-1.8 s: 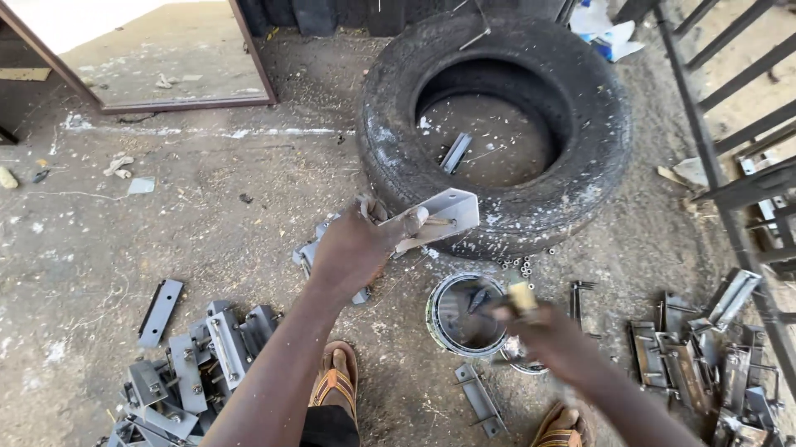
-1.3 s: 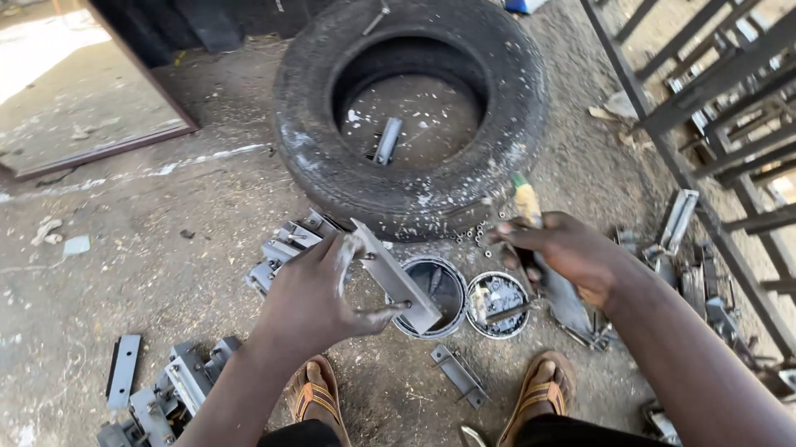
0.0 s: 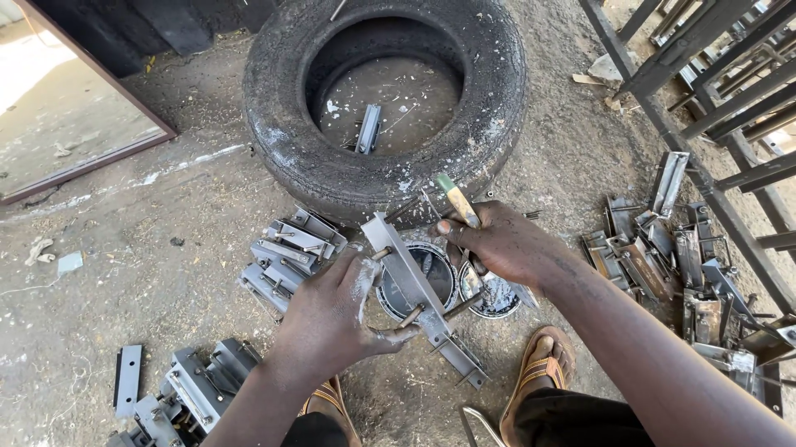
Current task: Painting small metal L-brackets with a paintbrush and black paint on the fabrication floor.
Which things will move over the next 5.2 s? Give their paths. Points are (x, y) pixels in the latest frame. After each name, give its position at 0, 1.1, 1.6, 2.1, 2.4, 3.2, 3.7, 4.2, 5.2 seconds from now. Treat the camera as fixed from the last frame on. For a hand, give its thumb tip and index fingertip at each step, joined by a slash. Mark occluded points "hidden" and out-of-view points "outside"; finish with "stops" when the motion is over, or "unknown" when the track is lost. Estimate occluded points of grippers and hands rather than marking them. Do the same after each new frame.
paintbrush with green-tipped yellow handle: (479, 232) (444, 246) (443, 249) (451, 246) (424, 246) (404, 244) (405, 249) (514, 156) (454, 168)
grey metal L-bracket: (405, 276) (408, 270) (397, 269) (329, 241) (312, 243) (332, 234) (348, 252) (332, 226) (351, 223)
flat metal bar with two bolts: (473, 273) (424, 264) (406, 257) hidden hidden (366, 247) (375, 260) (367, 240) (380, 238)
left hand: (412, 344)/(381, 257) (417, 345)/(385, 252) (405, 293)/(360, 257) (332, 258)/(293, 251) (293, 246)/(269, 258) (300, 221)/(315, 222) (316, 238)/(330, 227) (297, 226)/(325, 228) (318, 225)/(333, 232)
right hand: (437, 226)/(457, 257) (409, 253)/(430, 264) (418, 268)/(424, 238) (425, 259)/(431, 237) (400, 260)/(402, 242) (360, 298)/(350, 204) (368, 314)/(346, 215) (522, 110)/(491, 152) (422, 157)/(414, 151)

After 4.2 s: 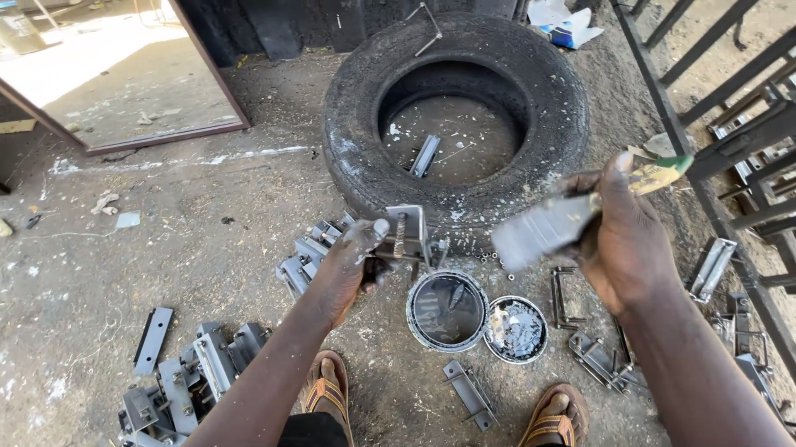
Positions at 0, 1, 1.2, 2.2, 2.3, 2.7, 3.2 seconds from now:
paintbrush with green-tipped yellow handle: (591, 205) (546, 203) (532, 207) (532, 217) (500, 236) (522, 217) (577, 204)
grey metal L-bracket: (403, 233) (420, 234) (418, 241) (402, 216) (393, 218) (392, 212) (440, 253)
left hand: (377, 225)/(392, 234) (395, 229)/(399, 239) (385, 230)/(398, 236) (374, 226)/(390, 226) (368, 224)/(388, 224) (374, 226)/(388, 227) (418, 243)/(399, 248)
right hand: (608, 167)/(569, 197) (522, 188)/(512, 181) (517, 189)/(502, 181) (495, 214)/(495, 201) (481, 227)/(475, 214) (511, 203)/(487, 200) (556, 185)/(535, 185)

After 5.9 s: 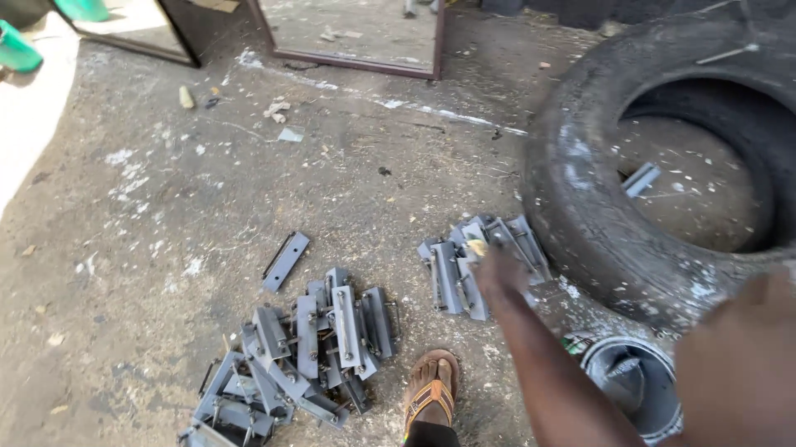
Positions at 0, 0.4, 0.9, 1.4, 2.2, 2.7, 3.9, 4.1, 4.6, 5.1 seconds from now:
paintbrush with green-tipped yellow handle: (480, 251) (498, 397) outside (666, 446) outside outside (740, 431) (757, 434) outside outside
grey metal L-bracket: (476, 246) (488, 266) stops
grey metal L-bracket: hidden hidden outside outside outside outside (794, 440) outside outside outside
left hand: outside outside outside outside outside outside (791, 389)/(751, 376) (789, 377)/(751, 375) outside/(782, 361) outside
right hand: (471, 264)/(498, 250) (523, 417)/(522, 398) outside outside outside outside outside (747, 437)/outside outside outside

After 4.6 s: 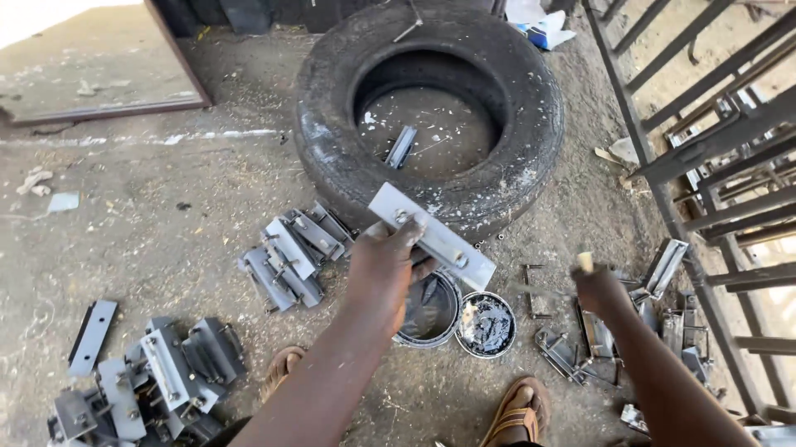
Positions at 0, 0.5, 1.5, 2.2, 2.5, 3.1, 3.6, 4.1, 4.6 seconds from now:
paintbrush with green-tipped yellow handle: (587, 267) (565, 241) (516, 300) (617, 211) (551, 267) (570, 265) (518, 259) (515, 260) (508, 277)
grey metal L-bracket: (432, 236) (425, 202) (423, 202) (331, 135) (335, 160) (399, 159) (331, 194) (354, 214) (357, 221)
left hand: (423, 224)/(416, 227) (424, 196)/(421, 207) (411, 198)/(410, 193) (318, 151)/(345, 122) (306, 191)/(367, 145) (351, 152)/(364, 120) (266, 135)/(316, 157) (269, 106)/(332, 191) (272, 113)/(337, 195)
right hand: (574, 273)/(581, 278) (577, 218)/(563, 223) (498, 293)/(487, 279) (631, 236)/(613, 197) (578, 278)/(533, 239) (555, 245)/(540, 249) (537, 238)/(494, 237) (500, 264)/(475, 241) (495, 279)/(477, 264)

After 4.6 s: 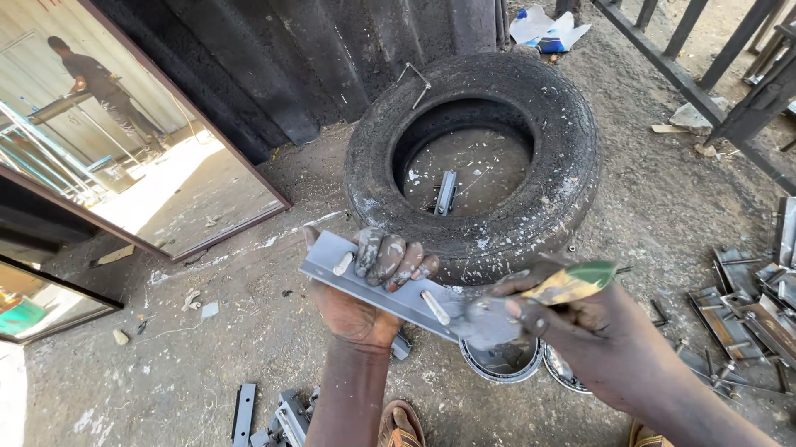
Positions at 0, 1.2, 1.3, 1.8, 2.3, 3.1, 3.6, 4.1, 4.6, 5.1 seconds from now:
paintbrush with green-tipped yellow handle: (529, 300) (560, 286) (542, 301) (556, 292) (593, 245) (616, 331) (610, 233) (568, 296) (565, 295) (563, 288)
grey metal L-bracket: (379, 288) (384, 280) (391, 277) (394, 285) (407, 279) (460, 296) (452, 287) (467, 292) (489, 293) (480, 289)
flat metal bar with two bolts: hidden hidden hidden hidden hidden (621, 293) (600, 273) (532, 298) (528, 309) (527, 302)
left hand: (303, 231)/(358, 274) (316, 229)/(364, 273) (316, 227)/(365, 270) (328, 233)/(374, 277) (351, 233)/(386, 258) (449, 278)/(443, 265) (429, 260)/(449, 263) (445, 254)/(472, 269) (464, 257)/(480, 260) (456, 254)/(481, 254)
right hand: (517, 305)/(498, 295) (537, 290)/(517, 279) (526, 307)/(500, 289) (530, 298)/(513, 289) (592, 257)/(572, 239) (633, 332)/(628, 329) (581, 247)/(595, 252) (537, 271)/(537, 278) (526, 282)/(519, 290) (524, 277)/(519, 282)

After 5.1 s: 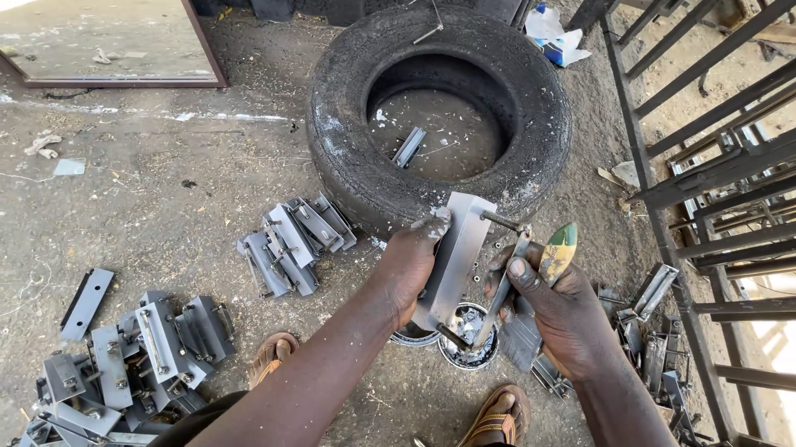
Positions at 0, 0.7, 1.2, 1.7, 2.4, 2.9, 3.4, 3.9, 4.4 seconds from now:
paintbrush with green-tipped yellow handle: (542, 288) (537, 295) (530, 295) (528, 296) (536, 292) (536, 290) (539, 280) (509, 276) (481, 271)
flat metal bar with two bolts: (501, 289) (503, 274) (493, 274) (492, 276) (503, 288) (502, 290) (501, 277) (477, 257) (458, 256)
left hand: (450, 218)/(465, 226) (442, 211)/(462, 233) (437, 204)/(463, 222) (435, 205)/(454, 219) (446, 215)/(472, 226) (446, 213)/(472, 240) (450, 210)/(463, 239) (448, 202)/(461, 233) (442, 215)/(457, 244)
right hand: (511, 265)/(499, 267) (508, 269)/(513, 269) (503, 261)/(491, 275) (498, 259)/(485, 242) (503, 263)/(497, 234) (505, 257)/(500, 227) (503, 252)/(519, 222) (469, 259)/(473, 264) (437, 287)/(449, 269)

